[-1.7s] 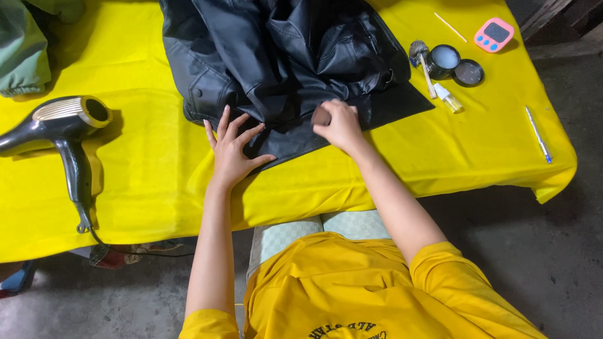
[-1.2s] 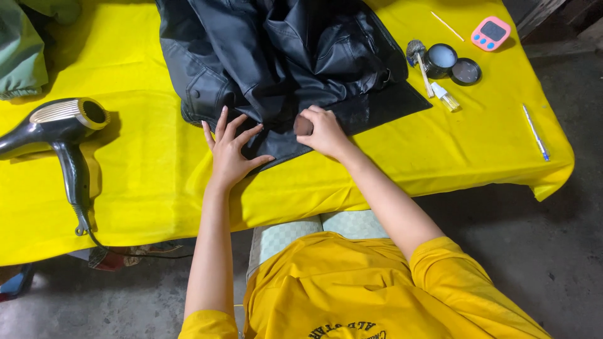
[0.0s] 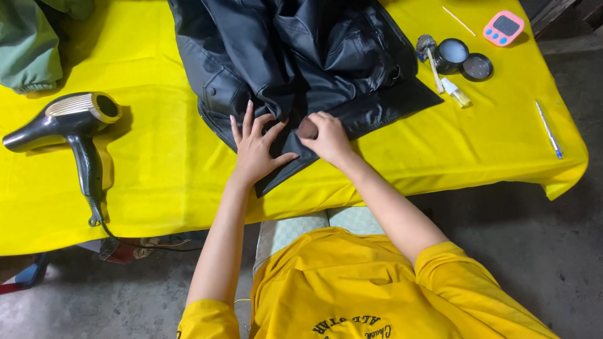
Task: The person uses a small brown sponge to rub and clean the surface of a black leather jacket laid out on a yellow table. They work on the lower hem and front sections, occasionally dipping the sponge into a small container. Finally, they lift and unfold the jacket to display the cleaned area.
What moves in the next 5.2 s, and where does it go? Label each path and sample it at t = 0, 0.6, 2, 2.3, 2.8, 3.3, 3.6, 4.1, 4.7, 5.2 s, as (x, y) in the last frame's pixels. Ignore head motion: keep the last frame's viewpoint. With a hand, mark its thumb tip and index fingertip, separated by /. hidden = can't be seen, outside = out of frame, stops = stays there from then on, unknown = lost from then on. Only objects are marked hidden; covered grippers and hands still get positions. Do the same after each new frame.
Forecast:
small brown sponge: (307, 129) (326, 114) (306, 117) (331, 117) (323, 146) (315, 127) (315, 122) (326, 115) (339, 131) (393, 120)
left hand: (298, 155)/(286, 123) (297, 156)/(287, 127) (308, 141)/(290, 119) (307, 142)/(291, 118) (287, 159)/(283, 127) stops
right hand: (300, 140)/(306, 122) (313, 121)/(327, 107) (303, 130)/(304, 112) (325, 128)/(330, 112) (318, 159)/(320, 139) (308, 139)/(311, 120) (309, 133)/(315, 114) (320, 126)/(328, 107) (335, 143)/(337, 124) (383, 123)/(395, 117)

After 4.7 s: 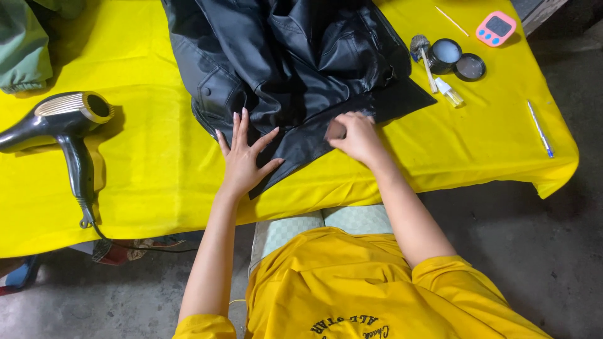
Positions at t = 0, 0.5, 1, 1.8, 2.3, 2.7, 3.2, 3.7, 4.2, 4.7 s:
small brown sponge: (335, 131) (389, 120) (383, 92) (387, 57) (477, 44) (445, 54) (446, 55) (452, 45) (289, 134) (260, 134)
black leather jacket: (289, 73) (288, 70) (289, 66) (284, 45) (288, 50) (286, 55) (290, 51) (292, 67) (293, 73) (296, 70)
left hand: (284, 159)/(279, 128) (282, 160)/(277, 129) (301, 145)/(306, 113) (299, 121)/(298, 88) (354, 140)/(357, 109) (385, 127)/(382, 97) (303, 135)/(303, 126) (253, 148)/(238, 127) (251, 166)/(233, 129) (251, 171)/(234, 128)
right hand: (331, 143)/(334, 124) (379, 123)/(391, 117) (372, 89)/(379, 86) (380, 58)/(380, 52) (467, 54)/(483, 35) (445, 57)/(453, 53) (442, 57)/(447, 48) (446, 48)/(455, 39) (283, 147)/(282, 125) (253, 148)/(257, 127)

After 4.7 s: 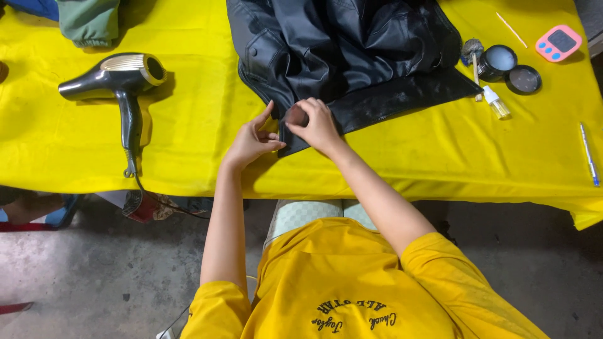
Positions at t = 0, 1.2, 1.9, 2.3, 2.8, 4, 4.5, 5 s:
small brown sponge: (297, 115) (285, 122) (288, 120) (286, 131) (284, 135) (286, 143) (288, 145) (285, 149)
left hand: (282, 150)/(273, 105) (267, 110)/(263, 91) (266, 111)/(263, 92) (266, 111)/(263, 92) (267, 112)/(265, 93) (269, 111)/(267, 93) (281, 127)/(271, 87) (279, 127)/(270, 88)
right hand: (287, 128)/(295, 108) (282, 133)/(280, 117) (282, 132)/(284, 117) (278, 144)/(280, 128) (282, 149)/(279, 136) (285, 156)/(281, 140) (284, 157)/(283, 142) (282, 161)/(280, 147)

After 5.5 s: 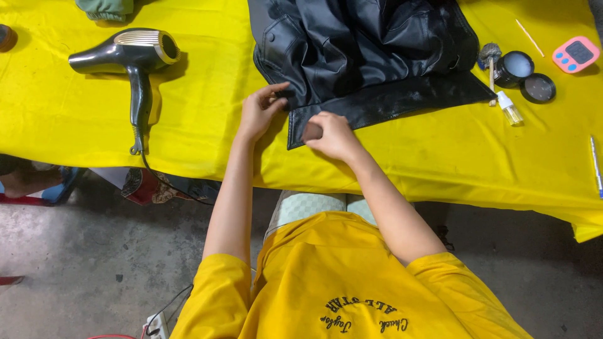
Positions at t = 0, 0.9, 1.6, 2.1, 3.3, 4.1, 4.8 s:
small brown sponge: (312, 131) (309, 122) (328, 122) (346, 116) (535, 59) (510, 47) (318, 109)
black leather jacket: (361, 54) (362, 53) (362, 53) (360, 54) (358, 33) (359, 50) (360, 55)
left hand: (286, 104)/(288, 84) (283, 98)/(286, 84) (281, 99)/(284, 84) (283, 101)/(286, 88) (294, 109)/(289, 83) (293, 110)/(288, 85) (293, 120)/(291, 86)
right hand: (306, 143)/(308, 127) (303, 137)/(303, 114) (320, 134)/(328, 117) (339, 129)/(356, 110) (531, 58)/(536, 54) (503, 47)/(511, 39) (314, 118)/(318, 102)

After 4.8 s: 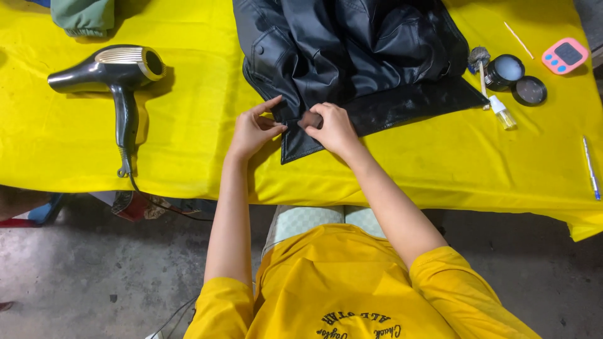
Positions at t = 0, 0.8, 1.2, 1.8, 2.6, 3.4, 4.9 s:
small brown sponge: (311, 120) (313, 116) (328, 115) (318, 118) (340, 107) (582, 66) (342, 101)
left hand: (285, 132)/(282, 98) (284, 131)/(282, 100) (282, 131)/(279, 100) (282, 131)/(279, 98) (284, 130)/(280, 97) (279, 119)/(279, 98) (281, 121)/(280, 96)
right hand: (307, 129)/(310, 112) (308, 121)/(309, 113) (320, 123)/(326, 110) (313, 128)/(317, 113) (334, 118)/(340, 103) (571, 65)/outside (337, 112)/(345, 95)

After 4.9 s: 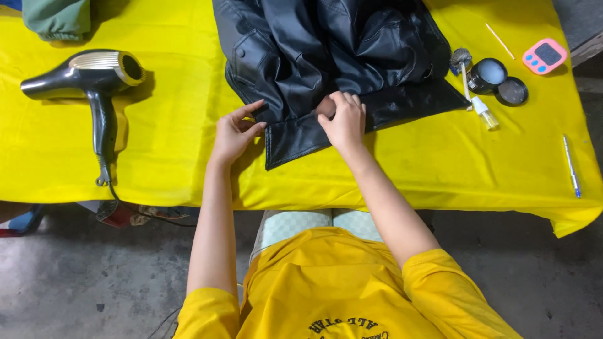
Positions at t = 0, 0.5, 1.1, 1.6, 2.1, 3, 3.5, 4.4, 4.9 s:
small brown sponge: (326, 106) (311, 118) (321, 117) (304, 120) (307, 120) (330, 112) (295, 123) (292, 124) (304, 141)
right hand: (321, 118)/(328, 101) (305, 130)/(310, 114) (312, 123)/(320, 112) (295, 130)/(301, 114) (300, 131)/(306, 114) (327, 126)/(332, 113) (290, 134)/(293, 117) (289, 134)/(290, 117) (299, 152)/(296, 140)

